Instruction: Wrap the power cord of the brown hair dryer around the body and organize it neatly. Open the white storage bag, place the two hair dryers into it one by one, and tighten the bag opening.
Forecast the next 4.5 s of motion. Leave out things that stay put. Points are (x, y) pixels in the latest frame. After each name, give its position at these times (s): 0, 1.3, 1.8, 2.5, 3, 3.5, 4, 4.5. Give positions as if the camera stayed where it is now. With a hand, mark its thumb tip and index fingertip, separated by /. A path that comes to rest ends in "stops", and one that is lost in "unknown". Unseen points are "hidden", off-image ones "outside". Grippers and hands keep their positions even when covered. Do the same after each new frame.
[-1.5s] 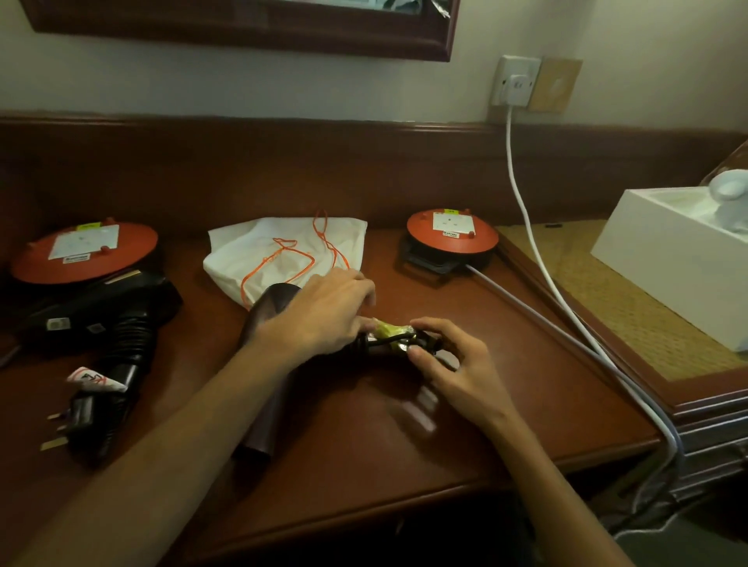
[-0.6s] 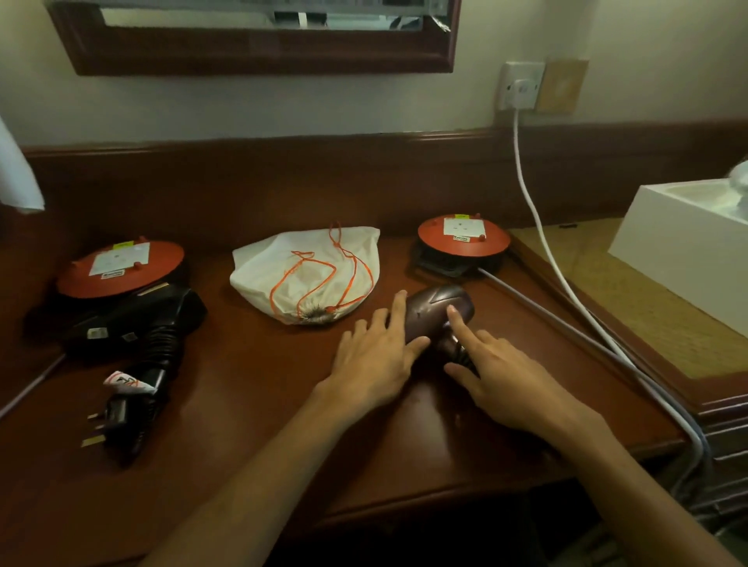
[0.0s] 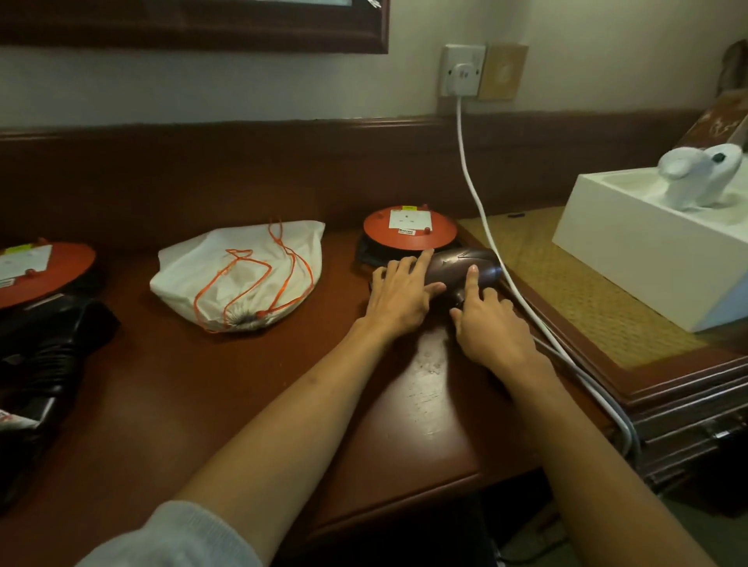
white drawstring bag: (240, 272) (232, 270) (228, 276) (229, 278) (227, 273) stops
left hand: (440, 282)/(427, 249) (238, 317)/(229, 308) (203, 318)/(213, 315) (202, 318)/(205, 310) (177, 323)/(192, 315) (144, 315)/(147, 305) (115, 313)/(109, 301) (111, 320)/(105, 306)
right hand: (452, 308)/(474, 263) (259, 313)/(271, 313) (278, 313)/(269, 307) (294, 302)/(286, 288) (315, 291)/(312, 275) (319, 287)/(313, 279) (327, 278)/(323, 269) (335, 272)/(333, 265)

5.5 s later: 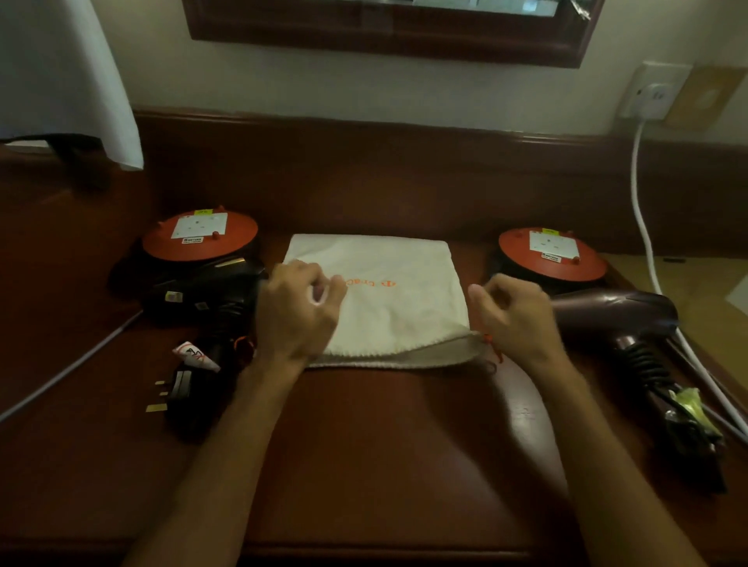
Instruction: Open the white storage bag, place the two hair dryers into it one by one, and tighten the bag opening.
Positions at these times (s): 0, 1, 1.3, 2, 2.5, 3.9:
brown hair dryer: (625, 327) (625, 327) (625, 327) (617, 328) (483, 374) (455, 313)
white drawstring bag: (376, 298) (377, 295) (382, 298) (402, 302) (387, 318) (414, 341)
left hand: (337, 273)/(327, 295) (410, 340)/(373, 298) (409, 337)/(400, 315) (460, 317)/(451, 320) (472, 284)/(470, 287) (513, 272)/(504, 270)
right hand: (470, 285)/(473, 304) (436, 339)/(450, 307) (476, 324)/(486, 290) (604, 374)/(656, 309) (548, 456)/(545, 338) (444, 316)/(447, 298)

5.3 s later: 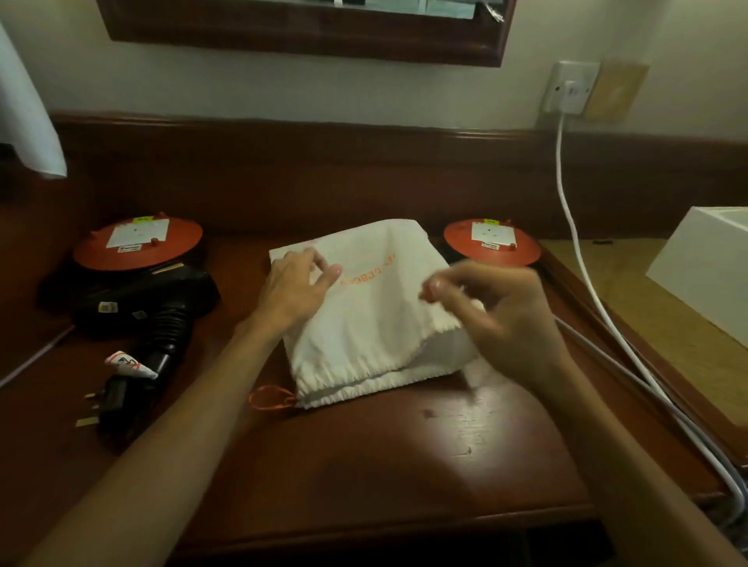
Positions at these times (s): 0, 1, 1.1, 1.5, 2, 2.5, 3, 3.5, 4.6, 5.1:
black hair dryer: (164, 321) (164, 321) (164, 321) (164, 321) (164, 321) (164, 321) (164, 321) (154, 299) (465, 278) (385, 325)
white drawstring bag: (368, 310) (362, 311) (364, 311) (369, 311) (365, 313) (368, 312) (366, 310) (377, 297) (362, 300) (396, 279)
left hand: (340, 264)/(328, 272) (340, 310)/(328, 281) (340, 311)/(328, 281) (343, 312)/(327, 282) (344, 312)/(327, 281) (344, 312)/(326, 281) (339, 310)/(324, 279) (198, 336)/(145, 296) (373, 355)/(364, 347) (353, 243)/(349, 242)
right hand: (436, 282)/(425, 286) (389, 296)/(384, 257) (392, 300)/(386, 261) (385, 280)/(384, 269) (341, 272)/(327, 245) (360, 263)/(355, 226) (368, 268)/(376, 230) (310, 326)/(316, 306) (483, 299)/(476, 267) (424, 367)/(411, 315)

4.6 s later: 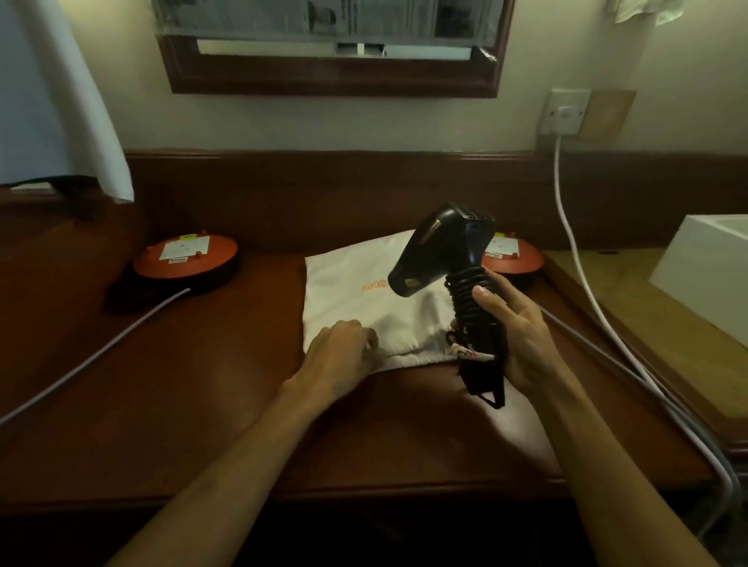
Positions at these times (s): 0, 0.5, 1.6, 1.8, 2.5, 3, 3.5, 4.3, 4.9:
black hair dryer: (462, 278) (393, 320) (387, 282) (364, 302) (357, 323) hidden hidden hidden hidden
white drawstring bag: (374, 302) (403, 282) (413, 296) (404, 291) (400, 291) (393, 298) (386, 292) (376, 292) (377, 291)
left hand: (383, 347)/(375, 341) (365, 249)/(362, 249) (386, 260)/(385, 259) (356, 256)/(358, 259) (365, 275)/(362, 275) (370, 299)/(364, 304) (350, 324)/(353, 312) (261, 348)/(258, 351) (256, 352)/(251, 363)
right hand: (473, 292)/(470, 267) (424, 351)/(413, 307) (350, 313)/(369, 286) (353, 326)/(364, 302) (338, 341)/(342, 308) (400, 344)/(415, 334) (436, 340)/(441, 333) (487, 356)/(475, 361) (483, 343)/(477, 352)

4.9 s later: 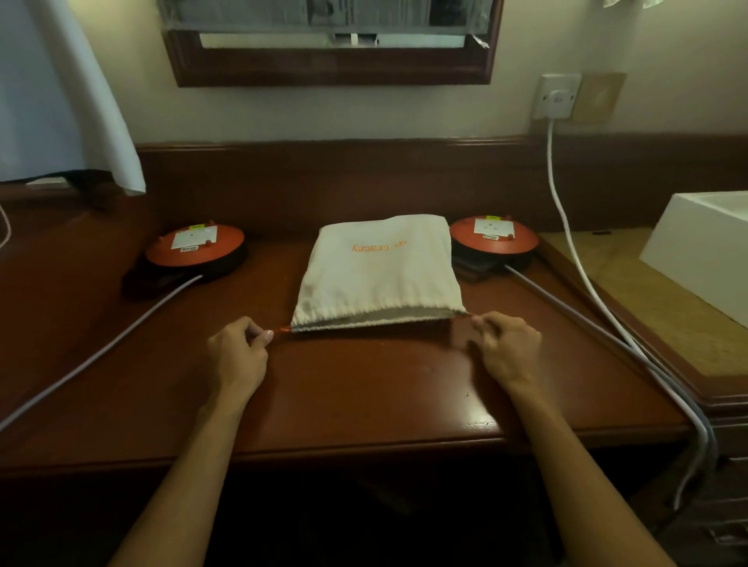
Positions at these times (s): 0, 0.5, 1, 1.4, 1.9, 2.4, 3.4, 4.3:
white drawstring bag: (380, 271) (379, 269) (378, 268) (378, 263) (377, 260) (374, 262) (364, 285) (366, 306)
left hand: (269, 330)/(265, 340) (254, 331)/(243, 307) (303, 314)/(299, 325) (253, 302)/(254, 315) (364, 312)/(345, 311) (332, 294)/(319, 306) (321, 223)/(306, 209) (350, 228)/(344, 225)
right hand: (480, 317)/(475, 325) (490, 315)/(512, 291) (444, 316)/(446, 322) (487, 306)/(486, 317) (390, 307)/(400, 314) (402, 298)/(409, 311) (455, 209)/(437, 208) (384, 243)/(398, 229)

